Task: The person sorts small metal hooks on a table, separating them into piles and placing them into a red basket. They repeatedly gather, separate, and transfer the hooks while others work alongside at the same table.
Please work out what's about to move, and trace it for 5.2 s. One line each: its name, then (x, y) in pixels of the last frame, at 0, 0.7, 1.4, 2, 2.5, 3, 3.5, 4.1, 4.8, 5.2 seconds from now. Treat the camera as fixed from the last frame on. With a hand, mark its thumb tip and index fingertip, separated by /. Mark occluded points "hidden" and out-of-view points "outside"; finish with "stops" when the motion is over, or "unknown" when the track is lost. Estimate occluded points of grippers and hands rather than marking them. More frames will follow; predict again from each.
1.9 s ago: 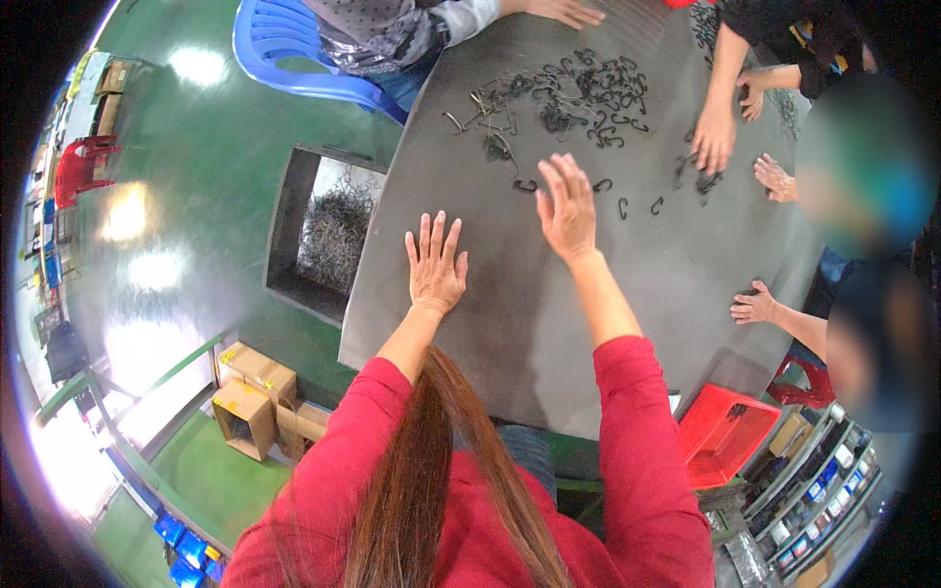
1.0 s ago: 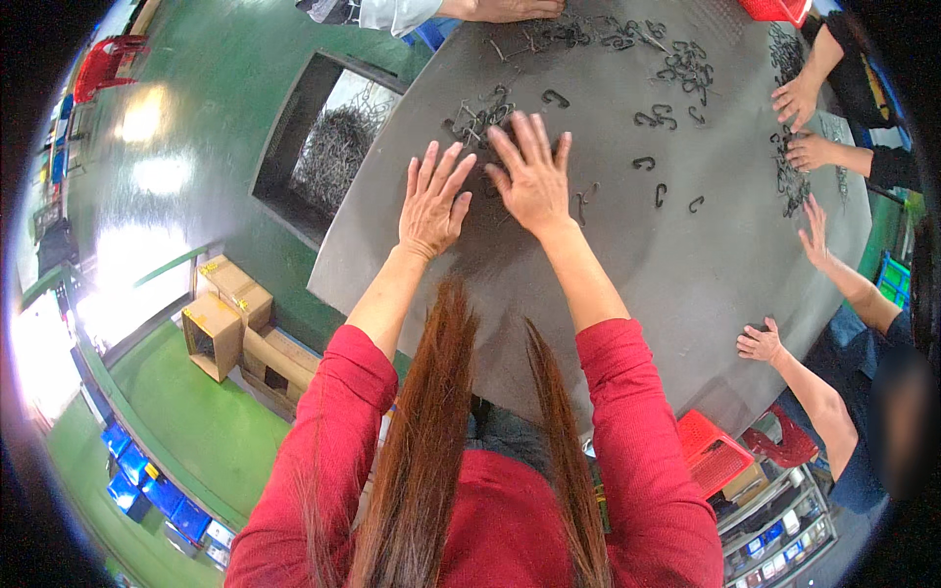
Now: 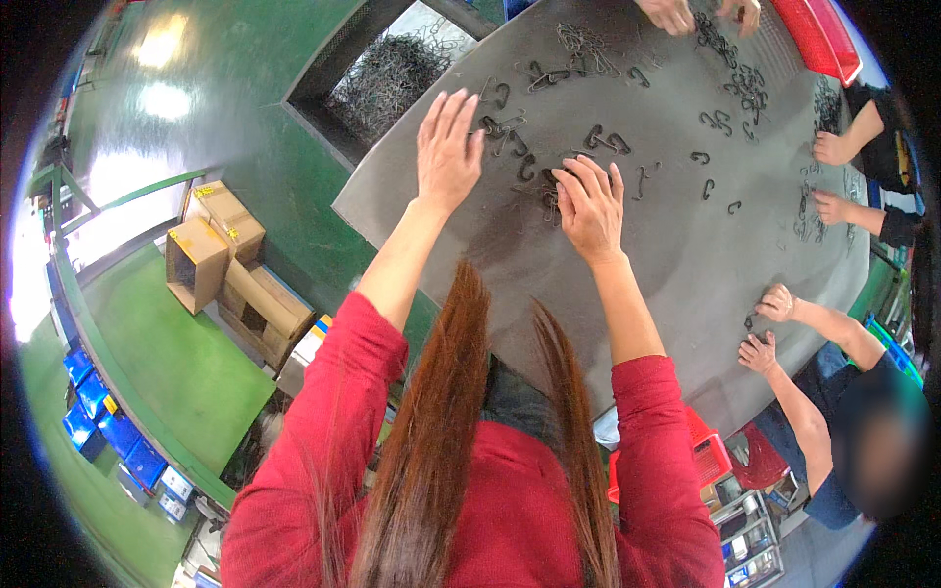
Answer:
pile of black metal hooks: (537, 165) (581, 184) (570, 180) (570, 180) (570, 180) (563, 174) (588, 202) (575, 192) stops
small cluster of thin wire hooks: (585, 49) (585, 49) (594, 55) (597, 84) hidden hidden hidden hidden hidden hidden
handful of thin wire hooks: hidden hidden hidden hidden hidden hidden hidden (615, 169) (593, 170) (567, 181)
left hand: (478, 134)/(474, 98) (564, 184)/(575, 145) (594, 83)/(603, 57) (613, 78)/(635, 66) (414, 67)/(425, 48) (575, 139)/(586, 102) (594, 178)/(610, 160) (622, 166)/(625, 161) (608, 165)/(599, 160) (575, 142)/(589, 150)
right hand: (561, 190)/(558, 171) (582, 47)/(608, 22) (678, 63)/(691, 49) (641, 115)/(654, 95) (656, 181)/(675, 162) (608, 235)/(618, 212) (663, 219)/(677, 201) (672, 221)/(679, 218) (632, 199)/(644, 198) (606, 178)/(611, 173)

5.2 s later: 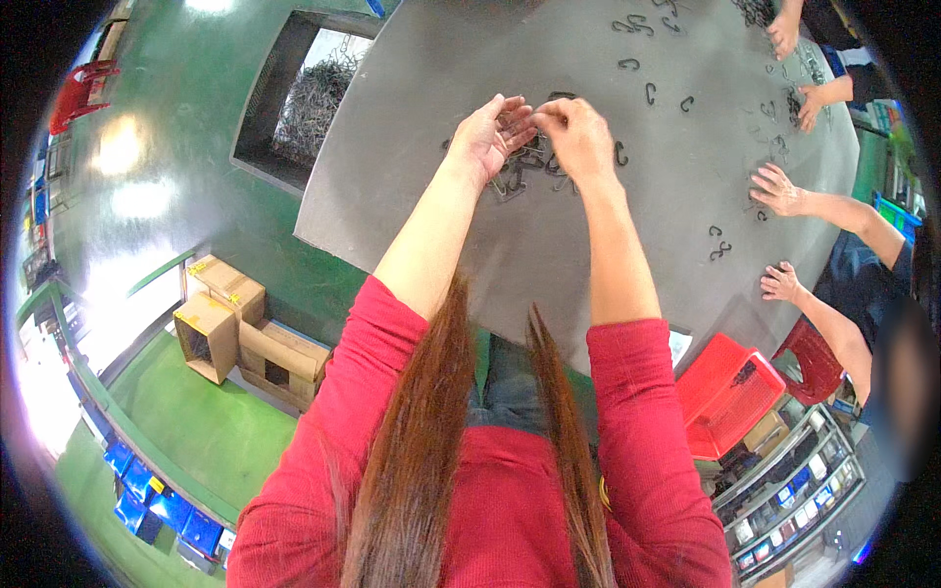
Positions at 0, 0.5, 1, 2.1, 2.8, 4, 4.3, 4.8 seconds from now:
pile of black metal hooks: (532, 156) (532, 156) (519, 157) (571, 140) stops
handful of thin wire hooks: (504, 137) (467, 131) (470, 142) (502, 135) (520, 143) hidden hidden hidden
left hand: (497, 98)/(514, 100) (457, 101)/(477, 104) (457, 112)/(481, 116) (486, 104)/(518, 110) (503, 106)/(533, 112) (288, 74)/(289, 75) (351, 71)/(345, 63) (519, 138)/(546, 150)
right hand: (538, 118)/(543, 113) (573, 127)/(583, 124) (535, 143)/(536, 129) (578, 86)/(590, 89) (563, 119)/(569, 122) (568, 174)/(586, 186) (572, 168)/(587, 178) (555, 170)/(562, 163)

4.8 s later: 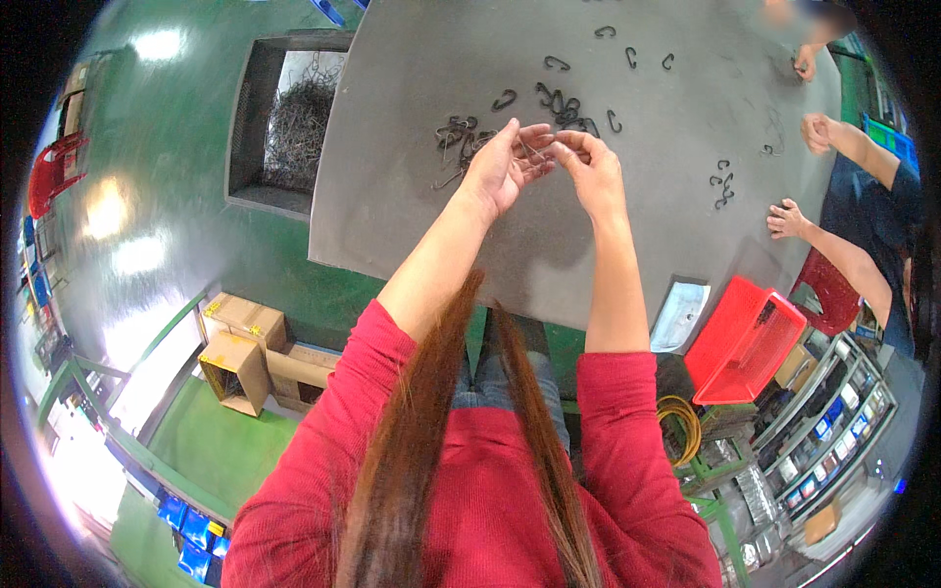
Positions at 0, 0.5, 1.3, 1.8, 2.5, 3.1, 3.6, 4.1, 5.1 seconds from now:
handful of thin wire hooks: (526, 154) (412, 160) (400, 173) (396, 177) (448, 179) (510, 165) (529, 169) (537, 178) (384, 228)
left hand: (513, 123)/(540, 130) (400, 133)/(417, 130) (381, 146)/(401, 142) (377, 147)/(406, 143) (434, 147)/(463, 150) (495, 134)/(524, 137) (512, 137)/(545, 138) (523, 148)/(551, 151) (355, 215)/(377, 203)
right hand: (553, 148)/(558, 140) (489, 160)/(481, 137) (496, 84)/(493, 90) (450, 159)/(462, 156) (586, 118)/(591, 119) (581, 121)/(587, 122) (576, 143)/(577, 136) (616, 156)/(621, 153) (426, 210)/(425, 166)

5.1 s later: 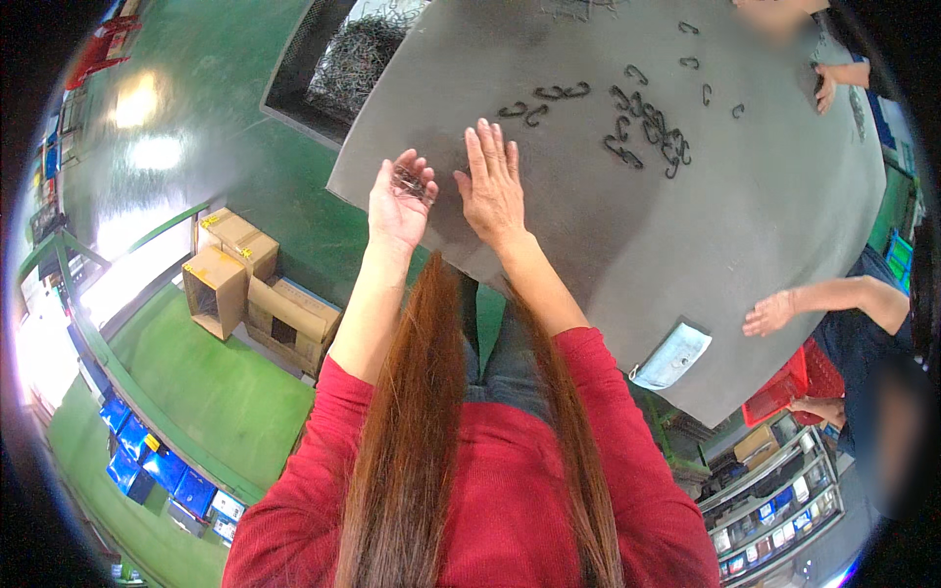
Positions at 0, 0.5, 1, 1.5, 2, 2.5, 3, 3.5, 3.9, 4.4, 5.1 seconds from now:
red plastic basket: (776, 390) (776, 390) (776, 390) (776, 390) (776, 390) (776, 390) (776, 390) (776, 390) (750, 261) (672, 207) (464, 95)
loose bunch of thin wire hooks: (581, 9) (581, 9) (581, 9) (581, 9) (581, 9) (496, 29) (447, 84) hidden hidden hidden hidden
left hand: (384, 161)/(411, 155) (465, 129)/(464, 92) (355, 69)/(337, 43) (402, 84)/(384, 53) (400, 86)/(382, 56) (402, 82)/(386, 52) (516, 162)/(545, 128) (367, 57)/(346, 27) (642, 234)/(628, 206) (574, 254)/(570, 228) (426, 248)/(428, 230)
right hand: (458, 175)/(471, 130) (537, 141)/(554, 108) (581, 79)/(600, 55) (597, 12)/outside (587, 2)/outside (477, 37)/(477, 2) (577, 129)/(592, 96) (762, 292)/(795, 288) (761, 287)/(773, 276) (764, 329)/(767, 317) (726, 336)/(736, 346)

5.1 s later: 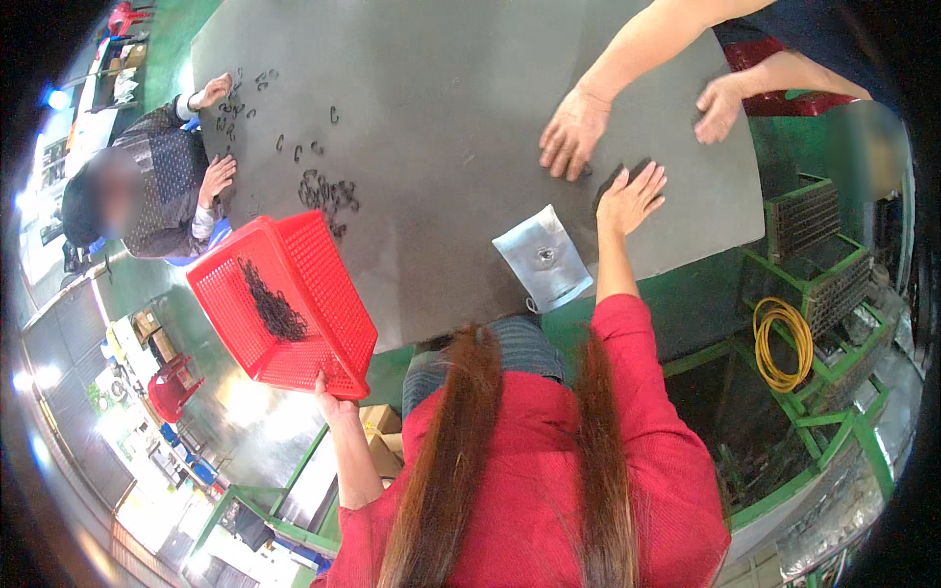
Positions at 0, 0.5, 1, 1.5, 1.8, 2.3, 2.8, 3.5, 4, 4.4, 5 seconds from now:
red plastic basket: (282, 304) (308, 370) (373, 439) (417, 413) (439, 367) (446, 346) (445, 354) (355, 422) (371, 177) (339, 51) (314, 38)
pile of black metal hooks: (328, 198) (328, 198) (328, 198) (333, 209) (356, 259) (398, 370) (447, 346) (357, 420) (353, 207) (338, 83) (333, 101)
left hand: (318, 371)/(324, 360) (352, 413)/(357, 403) (428, 470)/(431, 461) (461, 459)/(459, 456) (468, 404)/(465, 399) (471, 380)/(465, 374) (470, 392)/(466, 386) (390, 472)/(384, 466) (325, 277)/(323, 265) (310, 118)/(324, 108) (342, 128)/(313, 111)
right hand: (621, 171)/(650, 162) (502, 131)/(527, 98) (360, 101)/(352, 77) (323, 211)/(306, 208) (355, 267)/(336, 265) (431, 381)/(414, 380) (407, 300)/(385, 286) (410, 384)/(389, 368) (584, 229)/(584, 215) (577, 416)/(577, 410) (520, 423)/(518, 420)

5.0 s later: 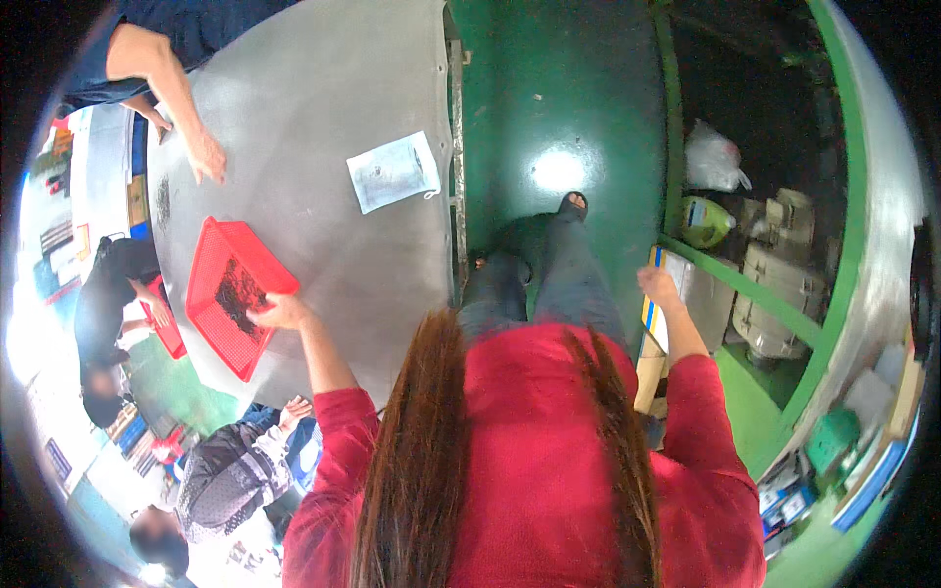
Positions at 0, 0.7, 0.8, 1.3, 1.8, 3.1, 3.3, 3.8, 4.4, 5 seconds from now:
red plastic basket: (238, 297) (189, 333) (189, 333) (189, 333) (189, 333) hidden hidden hidden hidden hidden
large pile of thin wire hooks: hidden hidden hidden hidden hidden (293, 300) (291, 291) (376, 362) (382, 373) (388, 392)
left hand: (267, 300)/(250, 313) (380, 273)/(353, 278) (390, 271)/(363, 279) (426, 248)/(393, 261) (416, 298)/(396, 291) (279, 326)/(272, 330) (277, 304)/(268, 298) (373, 371)/(360, 376) (399, 332)/(373, 342) (375, 364)/(359, 371)
right hand: (636, 276)/(635, 276) (650, 275)/(646, 277) (658, 290)/(655, 290) (623, 173)/(618, 169) (449, 210)/(400, 174) (288, 246)/(268, 239) (267, 281)/(253, 276) (352, 364)/(338, 366) (318, 325)/(304, 330) (339, 292)/(324, 299)

